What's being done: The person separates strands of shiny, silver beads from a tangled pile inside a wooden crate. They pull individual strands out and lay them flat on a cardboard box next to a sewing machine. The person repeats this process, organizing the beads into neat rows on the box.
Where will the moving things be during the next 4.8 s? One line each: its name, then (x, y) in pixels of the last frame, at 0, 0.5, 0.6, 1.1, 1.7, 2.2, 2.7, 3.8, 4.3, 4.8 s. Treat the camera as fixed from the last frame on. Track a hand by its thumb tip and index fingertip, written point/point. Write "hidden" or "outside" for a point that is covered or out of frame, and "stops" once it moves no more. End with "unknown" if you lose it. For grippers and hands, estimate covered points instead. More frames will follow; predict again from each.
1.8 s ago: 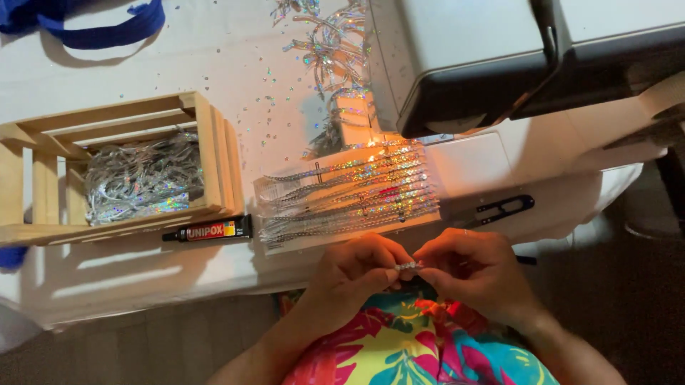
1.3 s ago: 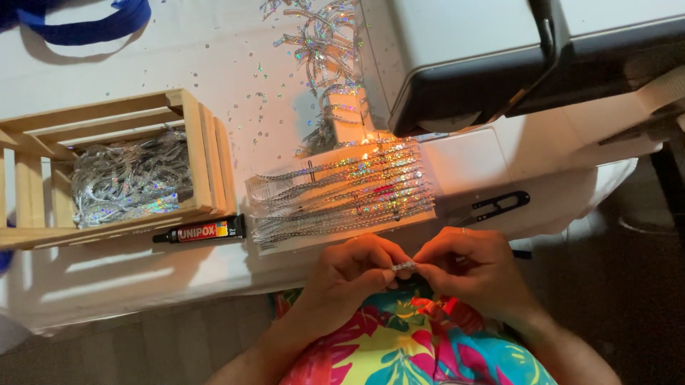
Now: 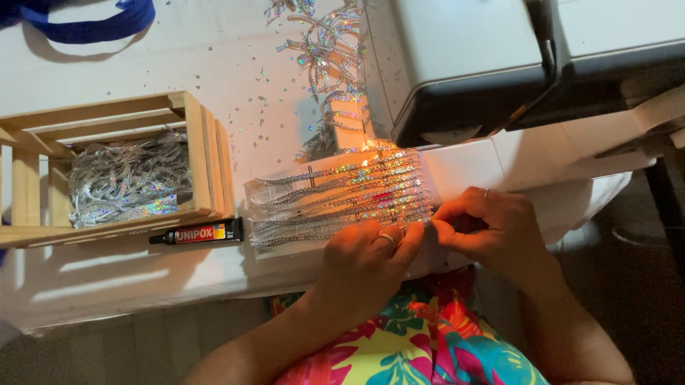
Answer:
silver sequin strand: (407, 224) (406, 223) (406, 222) (407, 221) (402, 220) (362, 233) (346, 236) (411, 232) stops
left hand: (398, 234)/(416, 226) (397, 237)/(417, 226) (398, 233)/(415, 227) (396, 236)/(416, 225) (399, 232)/(415, 222) (343, 237)/(348, 214) (252, 212)/(253, 203) (327, 210)/(325, 188) (411, 192)/(404, 163) (412, 188)/(405, 164)
right hand: (433, 228)/(441, 220) (434, 230)/(441, 223) (435, 231)/(440, 224) (437, 224)/(454, 223) (431, 225)/(445, 224) (431, 223)/(446, 225) (432, 222)/(446, 225) (439, 166)/(455, 158) (436, 153)/(468, 173) (476, 149)/(480, 158)

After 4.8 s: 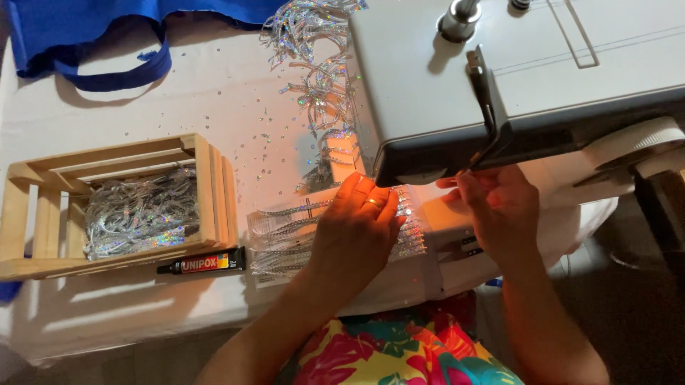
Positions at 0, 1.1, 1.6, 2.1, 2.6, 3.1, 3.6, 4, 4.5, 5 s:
left hand: (401, 217)/(394, 194) (397, 216)/(394, 215) (398, 212)/(391, 221) (401, 213)/(394, 214) (375, 208)/(399, 208) (378, 208)/(393, 218) (402, 227)/(410, 224) (424, 307)/(405, 310) (420, 263)/(427, 259) (418, 260)/(427, 264)
right hand: (457, 179)/(462, 188) (452, 252)/(431, 251) (436, 255)/(438, 250) (425, 267)/(424, 253) (425, 268)/(423, 256) (429, 273)/(429, 262) (427, 278)/(429, 272) (427, 280)/(424, 269) (430, 291)/(425, 274) (473, 248)/(461, 232)

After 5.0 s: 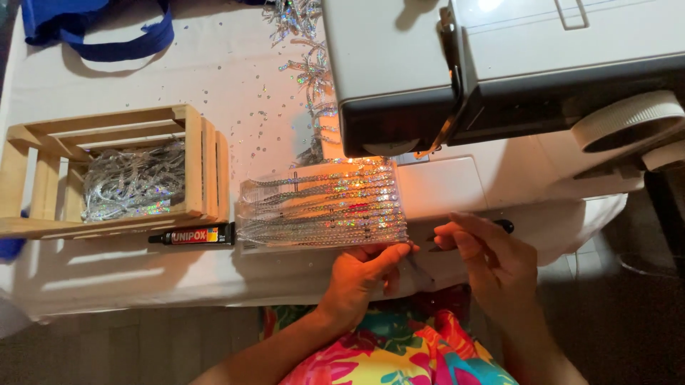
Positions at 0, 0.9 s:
right hand: (459, 236)/(449, 218) (416, 235)/(424, 228)

